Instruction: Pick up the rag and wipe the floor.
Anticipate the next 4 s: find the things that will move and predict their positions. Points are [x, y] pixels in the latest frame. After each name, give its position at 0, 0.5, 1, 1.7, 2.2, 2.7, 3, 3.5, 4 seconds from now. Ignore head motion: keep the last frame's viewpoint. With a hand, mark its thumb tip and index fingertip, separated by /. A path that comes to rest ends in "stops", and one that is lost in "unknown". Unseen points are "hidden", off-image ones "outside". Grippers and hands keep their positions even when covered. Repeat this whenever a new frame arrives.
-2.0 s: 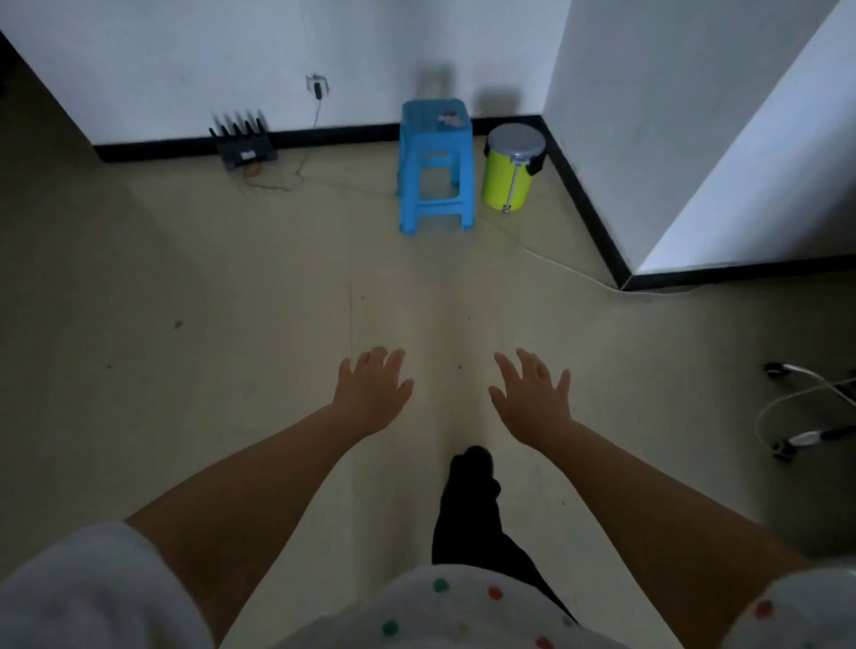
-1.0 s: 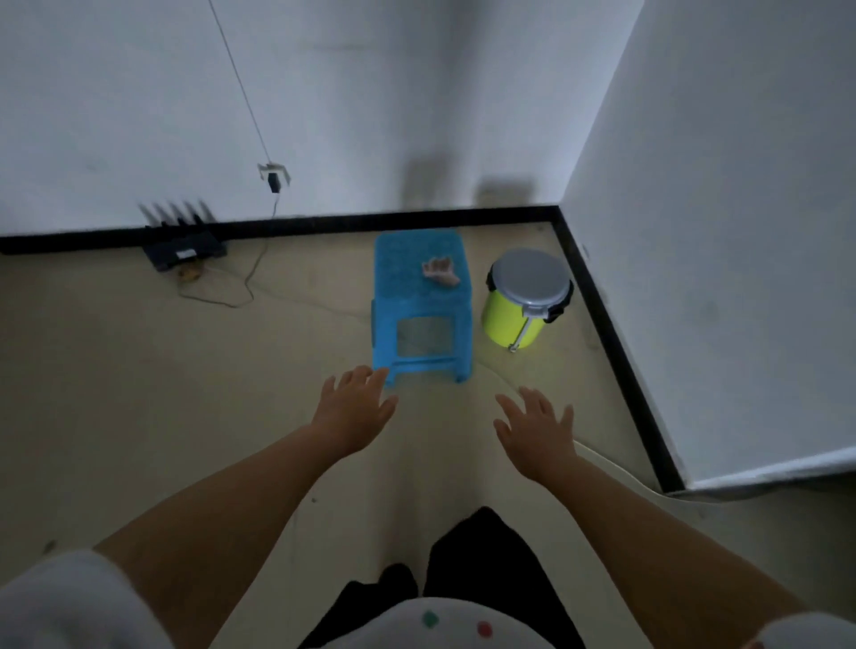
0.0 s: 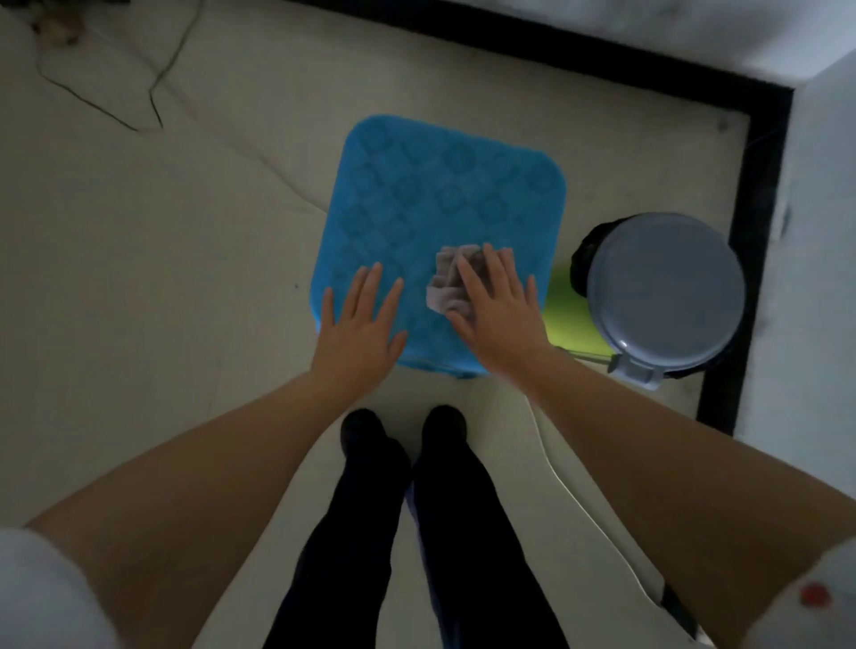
small gray-lilac rag: [456, 280] [465, 275] outside outside outside outside hidden outside outside
left hand: [404, 328]/[393, 285] [365, 304]/[350, 246] outside outside outside outside outside outside outside
right hand: [452, 307]/[462, 252] [488, 281]/[483, 269] outside/[3, 513] outside outside unknown

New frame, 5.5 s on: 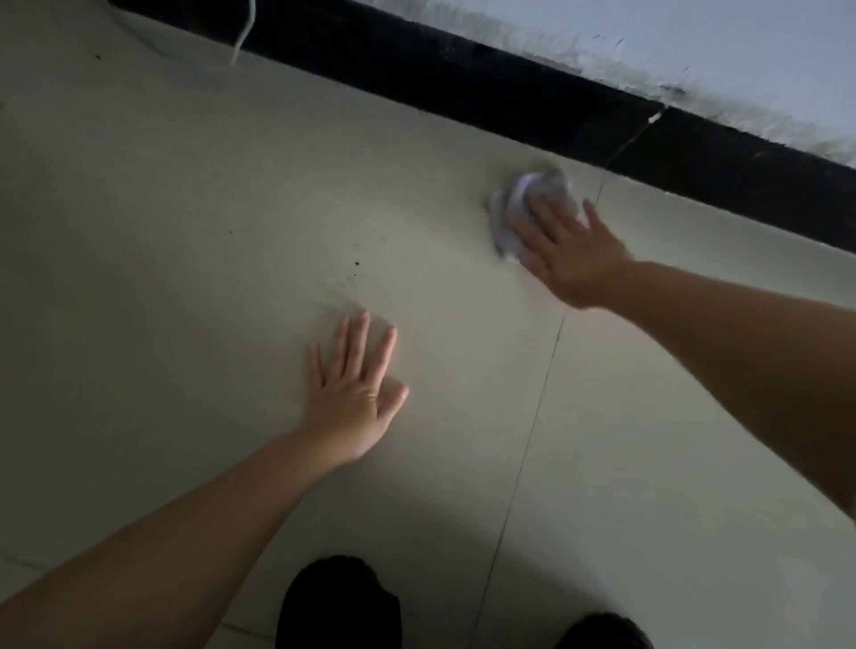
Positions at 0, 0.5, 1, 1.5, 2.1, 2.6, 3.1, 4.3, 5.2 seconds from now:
small gray-lilac rag: [530, 211] [446, 397] [458, 455] [768, 394] [724, 493] [529, 475] [584, 377] [831, 360] [664, 323]
left hand: [404, 388]/[382, 326] [400, 382]/[371, 322] [411, 382]/[376, 322] [468, 397]/[467, 337] [523, 359]/[549, 313] [502, 340]/[494, 294] [500, 347]/[484, 306] stops
right hand: [525, 254]/[514, 210] [463, 425]/[437, 396] [450, 512]/[436, 461] [713, 391]/[750, 375] [690, 517]/[705, 475] [526, 525]/[523, 473] [548, 410]/[560, 377] [781, 354]/[813, 341] [616, 337]/[642, 301]

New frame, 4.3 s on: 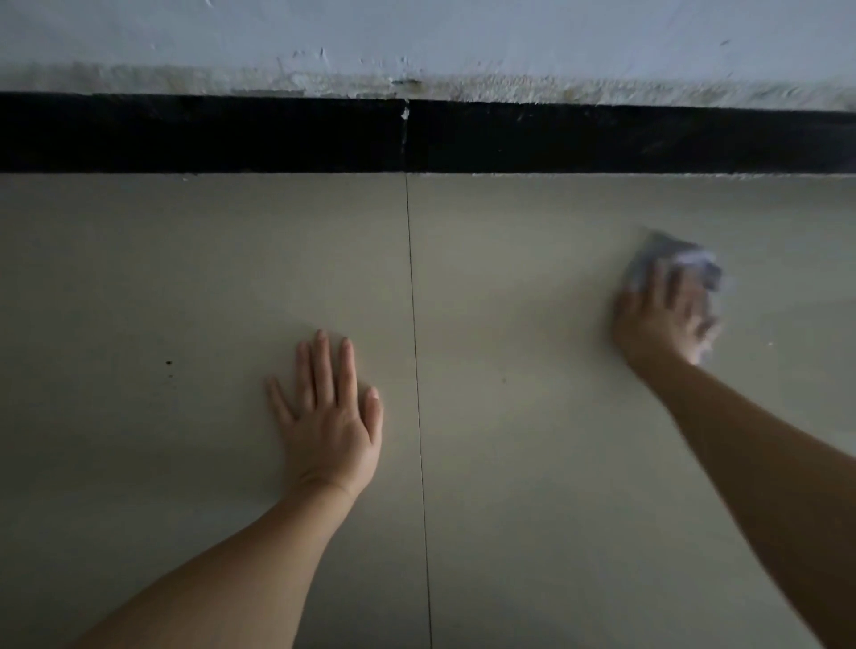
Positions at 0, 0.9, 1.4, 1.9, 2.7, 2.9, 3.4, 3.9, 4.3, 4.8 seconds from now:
small gray-lilac rag: [675, 278] [512, 302] [756, 392] [529, 507] [611, 523] [706, 529] [815, 433] [612, 353] outside [704, 234]
left hand: [364, 388]/[335, 343] [364, 391]/[335, 347] [368, 387]/[337, 341] [438, 421]/[424, 368] [512, 384]/[452, 348] [510, 394]/[456, 350] [505, 401]/[454, 351] [573, 437]/[516, 412] [598, 439]/[513, 413] [600, 440]/[503, 420]
right hand: [632, 289]/[658, 265] [473, 334]/[488, 288] [708, 384]/[735, 364] [524, 558]/[510, 505] [573, 555]/[595, 499] [654, 523]/[677, 496] [773, 444]/[795, 407] [627, 401]/[576, 357] [817, 333]/[832, 311] [677, 263]/[672, 222]

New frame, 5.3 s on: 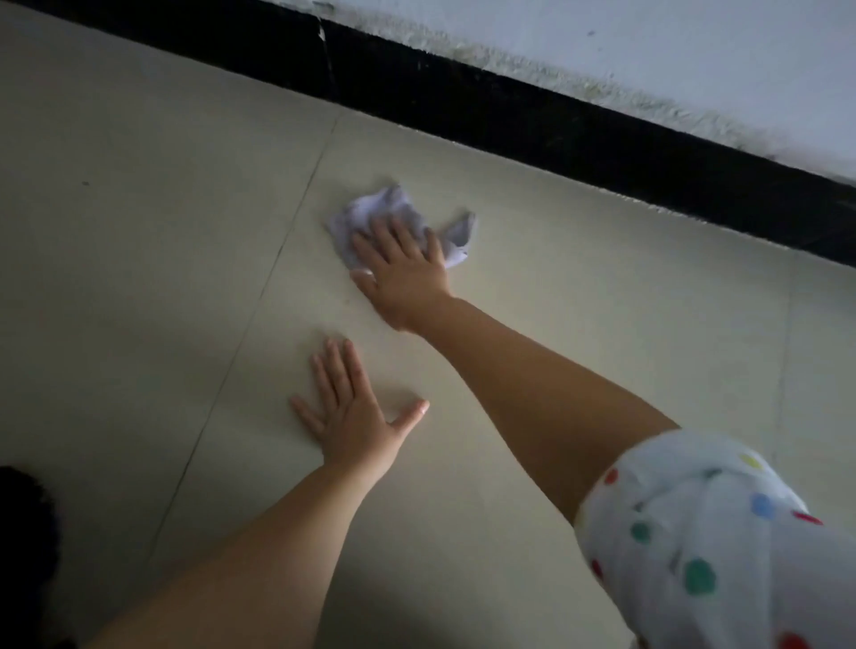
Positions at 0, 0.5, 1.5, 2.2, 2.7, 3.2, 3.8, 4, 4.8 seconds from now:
small gray-lilac rag: [387, 233] [801, 326] [564, 424] [616, 512] outside [735, 541] [665, 549] outside outside
left hand: [425, 397]/[340, 340] [432, 400]/[342, 345] [377, 374]/[338, 339] [480, 454]/[472, 400] [508, 487]/[516, 433] [622, 440]/[624, 390] [708, 445]/[707, 365] [684, 464]/[696, 361] [684, 473]/[701, 363]
right hand: [362, 269]/[361, 229] [756, 319]/[787, 304] [516, 455]/[534, 418] [568, 536]/[584, 490] outside [707, 576]/[709, 524] [661, 608]/[649, 557] outside outside

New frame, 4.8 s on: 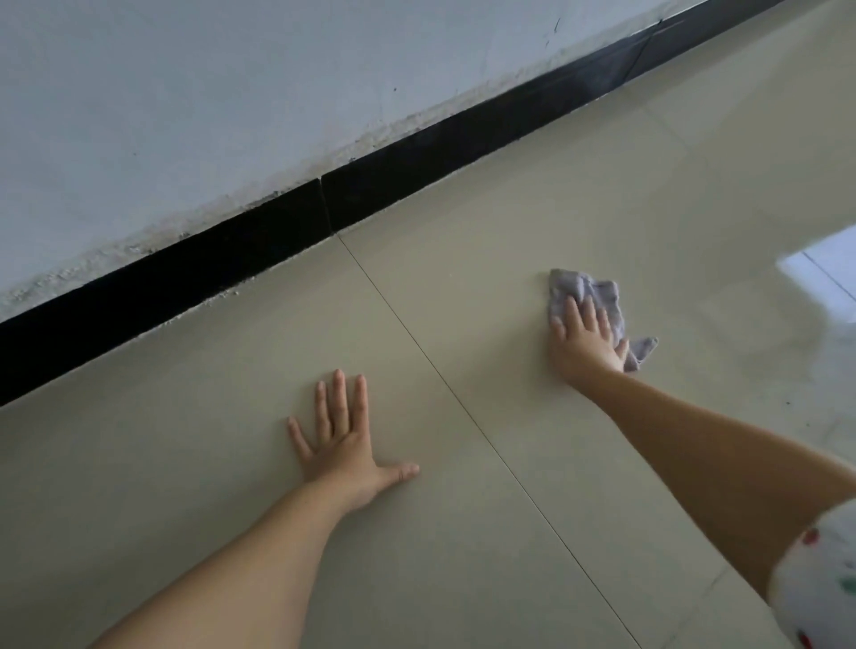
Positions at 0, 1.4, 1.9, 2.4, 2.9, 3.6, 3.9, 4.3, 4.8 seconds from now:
small gray-lilac rag: [590, 312] [485, 279] [530, 241] [393, 238] [433, 354] [514, 447] [575, 347] [394, 551] [558, 468]
left hand: [419, 464]/[355, 374] [420, 464]/[353, 374] [420, 463]/[353, 375] [416, 463]/[354, 374] [420, 465]/[356, 375] [411, 463]/[354, 374] [410, 450]/[357, 375] [391, 418]/[358, 375] [389, 434]/[350, 386]
right hand: [556, 319]/[568, 297] [450, 300]/[461, 273] [496, 256]/[513, 239] [398, 272]/[381, 241] [438, 400]/[423, 366] [513, 499]/[499, 449] [530, 373]/[552, 341] [410, 617]/[386, 571] [534, 538]/[528, 483]

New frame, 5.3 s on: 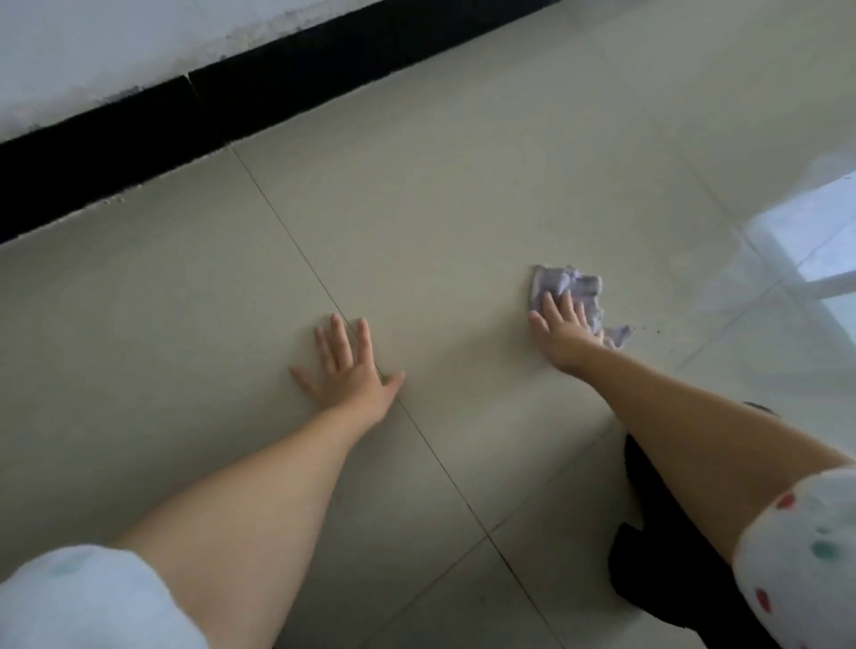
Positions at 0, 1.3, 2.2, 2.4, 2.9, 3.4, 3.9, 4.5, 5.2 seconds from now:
small gray-lilac rag: [570, 301] [580, 276] [375, 284] [536, 199] [378, 199] [292, 263] [391, 127] [543, 76] [586, 58]
left hand: [399, 368]/[355, 317] [404, 365]/[358, 316] [419, 371]/[343, 322] [420, 370]/[343, 319] [419, 372]/[342, 320] [415, 372]/[336, 321] [459, 283]/[386, 258] [470, 288]/[394, 257] [513, 265]/[441, 225]
right hand: [531, 316]/[543, 294] [542, 292]/[552, 271] [384, 339]/[365, 313] [503, 223]/[513, 202] [384, 244]/[370, 221] [313, 291]/[278, 276] [380, 159]/[371, 131] [525, 97]/[531, 81] [569, 81]/[570, 65]

